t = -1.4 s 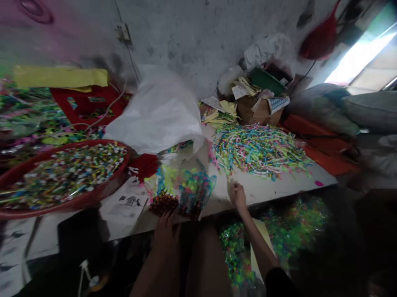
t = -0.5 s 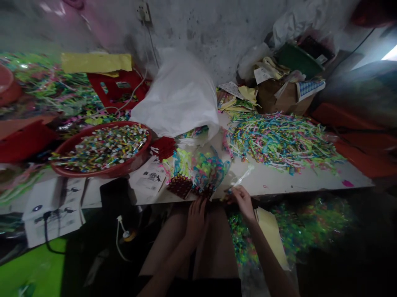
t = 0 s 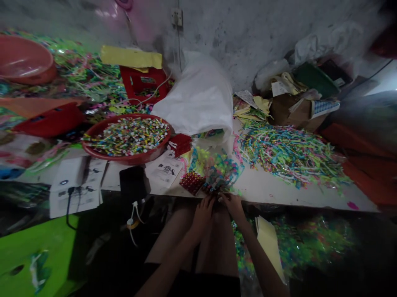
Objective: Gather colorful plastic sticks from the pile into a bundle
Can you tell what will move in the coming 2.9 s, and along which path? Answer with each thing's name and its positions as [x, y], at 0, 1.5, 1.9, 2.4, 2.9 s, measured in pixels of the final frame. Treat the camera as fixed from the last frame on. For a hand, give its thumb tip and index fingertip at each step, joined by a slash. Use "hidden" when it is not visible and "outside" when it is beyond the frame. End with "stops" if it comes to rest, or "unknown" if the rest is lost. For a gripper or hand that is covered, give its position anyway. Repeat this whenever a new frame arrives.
blue plastic stick: hidden [256, 156] [257, 157] [256, 188] [233, 192]
left hand: [211, 210]/[215, 197] [211, 205]/[215, 191] [210, 205]/[215, 191] [212, 210]/[213, 192] [200, 214]/[202, 204]
right hand: [220, 194]/[218, 195] [252, 164]/[254, 165] [253, 161]/[254, 164] [239, 192]/[238, 191] [218, 194]/[219, 199]

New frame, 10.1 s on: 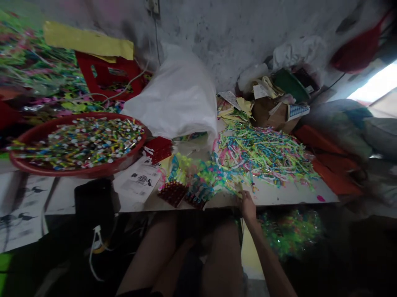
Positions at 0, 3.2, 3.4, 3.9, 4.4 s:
right hand: [238, 197]/[238, 193] [210, 207]/[208, 210] [211, 204]/[210, 205] [211, 204]/[212, 204] unknown

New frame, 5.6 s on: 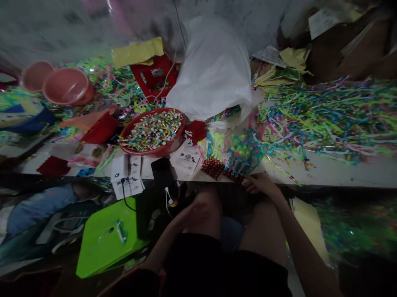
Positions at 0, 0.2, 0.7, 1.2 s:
left hand: [199, 201]/[203, 202] [199, 196]/[202, 191] [226, 204]/[228, 190] [243, 191]/[248, 176]

